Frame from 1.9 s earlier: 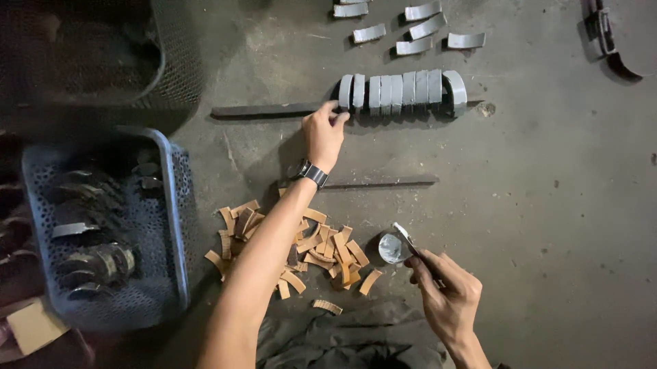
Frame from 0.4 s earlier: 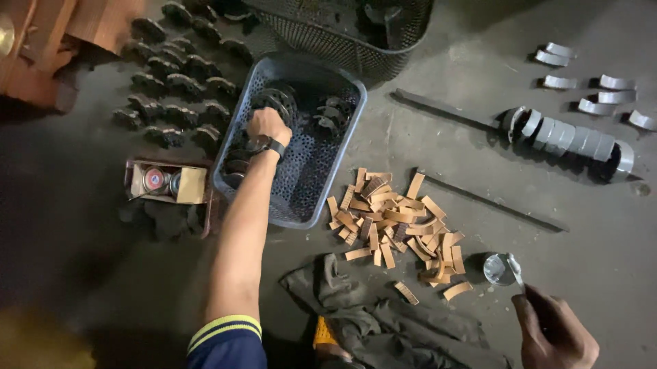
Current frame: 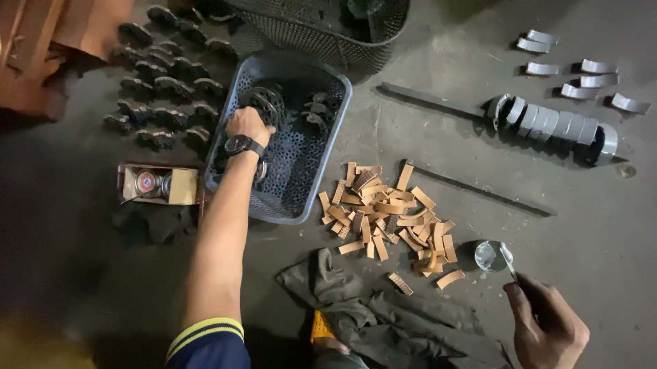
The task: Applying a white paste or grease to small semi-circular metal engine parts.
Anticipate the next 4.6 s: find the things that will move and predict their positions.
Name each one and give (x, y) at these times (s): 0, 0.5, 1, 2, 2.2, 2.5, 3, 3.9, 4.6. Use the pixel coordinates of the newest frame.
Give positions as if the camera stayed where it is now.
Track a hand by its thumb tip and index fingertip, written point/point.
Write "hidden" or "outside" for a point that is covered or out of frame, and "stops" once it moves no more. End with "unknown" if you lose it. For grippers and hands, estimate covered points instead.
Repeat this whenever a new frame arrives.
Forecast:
metal spatula with dark handle: (518, 280) (520, 284) (554, 295) (539, 336) (537, 328) (551, 325) (584, 317) (499, 140) (524, 181)
semi-circular metal shoe: hidden (242, 118) (458, 243) (513, 284) (516, 291) (517, 310) (506, 303) (475, 115) (493, 122)
left hand: (270, 127)/(255, 120) (243, 106)/(245, 111) (441, 273)/(444, 262) (484, 320)/(488, 303) (487, 326)/(489, 307) (480, 334)/(479, 314) (474, 336)/(479, 315) (469, 137)/(465, 125) (473, 146)/(475, 130)
right hand: (515, 287)/(521, 280) (516, 289)/(524, 283) (559, 306)/(559, 296) (541, 347)/(548, 347) (548, 343)/(544, 334) (556, 337)/(547, 323) (582, 331)/(572, 322) (497, 148)/(507, 143) (513, 181)/(519, 189)

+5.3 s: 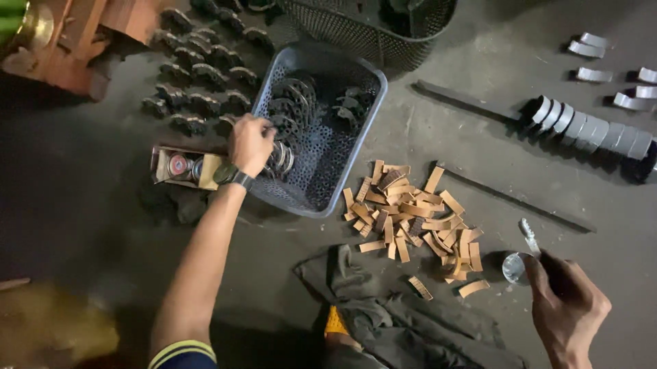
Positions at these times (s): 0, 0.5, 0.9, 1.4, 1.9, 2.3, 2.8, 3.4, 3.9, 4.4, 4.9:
metal spatula with dark handle: (539, 256) (535, 262) (578, 263) (563, 322) (579, 328) (568, 333) (578, 329) (587, 315) (530, 331) (548, 336) (555, 328)
semi-circular metal shoe: (267, 131) (259, 112) (380, 201) (526, 270) (525, 270) (534, 286) (528, 317) (510, 297) (515, 288) (520, 287) (522, 296)
left hand: (276, 130)/(272, 126) (265, 118)/(263, 115) (381, 198)/(391, 197) (515, 314)/(509, 297) (515, 315)/(510, 295) (515, 327)/(518, 307) (489, 334)/(504, 323) (484, 320)/(497, 309) (493, 323)/(504, 306) (500, 323)/(500, 304) (494, 325)/(499, 307)
right hand: (536, 259)/(544, 259) (532, 265)/(540, 262) (577, 275)/(589, 260) (573, 334)/(559, 329) (591, 346)/(589, 336) (575, 349)/(574, 336) (586, 334)/(575, 337) (590, 331)/(598, 319) (541, 342)/(529, 336) (550, 350)/(555, 342) (565, 345)/(560, 332)

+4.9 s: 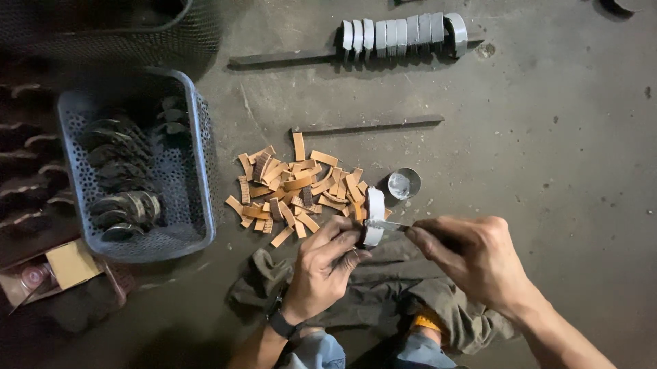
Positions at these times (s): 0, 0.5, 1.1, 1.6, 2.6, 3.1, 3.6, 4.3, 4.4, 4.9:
metal spatula with dark handle: (409, 228) (416, 216) (425, 175) (415, 187) (415, 190) (434, 193) (408, 233) (414, 239) (414, 239) (417, 233)
semi-circular metal shoe: (374, 216) (379, 231) (339, 143) (340, 42) stops
semi-circular metal shoe: hidden hidden hidden hidden (75, 139) (261, 161) (385, 208) (384, 211) (385, 213) (387, 219)
left hand: (365, 254)/(360, 237) (359, 262)/(362, 247) (337, 170)/(339, 166) (343, 68)/(336, 58) (104, 140)/(103, 153) (253, 194)/(270, 195) (377, 249)/(377, 230) (377, 251)/(370, 232) (377, 251)/(369, 233) (374, 258)/(372, 238)
right hand: (418, 238)/(414, 228) (418, 219)/(416, 223) (423, 188)/(425, 172) (415, 197)/(412, 186) (415, 205)/(417, 191) (436, 200)/(438, 182) (414, 237)/(409, 241) (423, 250)/(421, 240) (423, 251)/(421, 238) (427, 243)/(423, 233)

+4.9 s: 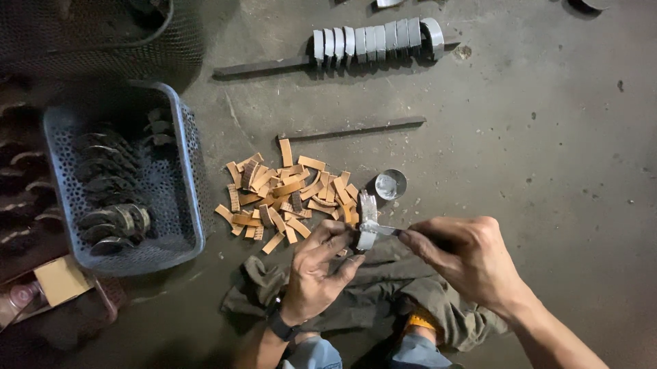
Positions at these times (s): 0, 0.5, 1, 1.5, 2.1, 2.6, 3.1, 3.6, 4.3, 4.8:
metal spatula with dark handle: (401, 233) (409, 225) (390, 238) (402, 202) (417, 186) (415, 192) (405, 203) (416, 192) (414, 203) (413, 197)
semi-circular metal shoe: (368, 220) (374, 238) (351, 222) (284, 74) (309, 47) stops
left hand: (360, 260)/(357, 240) (358, 270)/(353, 253) (346, 260)/(350, 241) (294, 101)/(290, 94) (314, 98)/(302, 87) (387, 209)/(391, 156) (398, 202)/(381, 152) (370, 205)/(348, 161) (283, 234)/(282, 232) (234, 249)/(242, 236)
right hand: (411, 242)/(407, 233) (410, 227)/(412, 236) (399, 228)/(398, 215) (402, 208)/(400, 197) (416, 189)/(419, 173) (420, 194)/(423, 194) (401, 201)/(399, 203) (416, 195)/(416, 189) (406, 211)/(406, 198) (362, 265)/(357, 256)

